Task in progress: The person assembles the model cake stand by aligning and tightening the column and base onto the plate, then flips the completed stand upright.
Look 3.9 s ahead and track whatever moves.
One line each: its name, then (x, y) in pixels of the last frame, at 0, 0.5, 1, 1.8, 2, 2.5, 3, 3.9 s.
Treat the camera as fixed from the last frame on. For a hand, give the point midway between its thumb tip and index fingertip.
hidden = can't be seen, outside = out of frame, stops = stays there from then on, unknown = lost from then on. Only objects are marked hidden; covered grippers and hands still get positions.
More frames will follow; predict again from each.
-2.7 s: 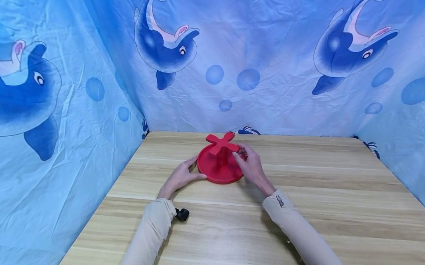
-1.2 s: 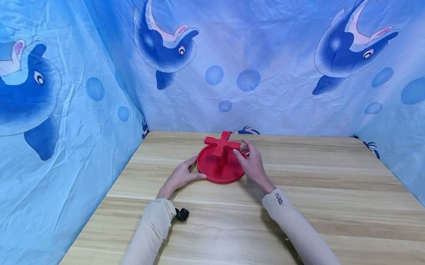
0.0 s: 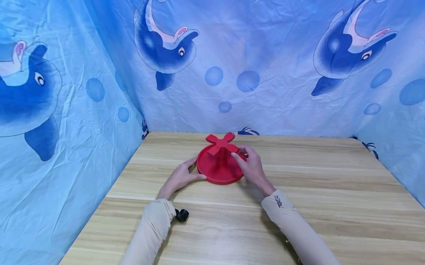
red cross-shaped base: (221, 143) (221, 142) (222, 143) (222, 143) (222, 143) (222, 143) (223, 136) (232, 123)
red round cake stand plate: (221, 166) (221, 165) (221, 165) (222, 164) (222, 165) (222, 164) (223, 161) (233, 147)
left hand: (199, 166) (198, 166) (199, 166) (198, 166) (198, 166) (199, 165) (200, 162) (208, 140)
right hand: (230, 152) (230, 152) (230, 152) (238, 165) (238, 166) (238, 166) (240, 162) (254, 140)

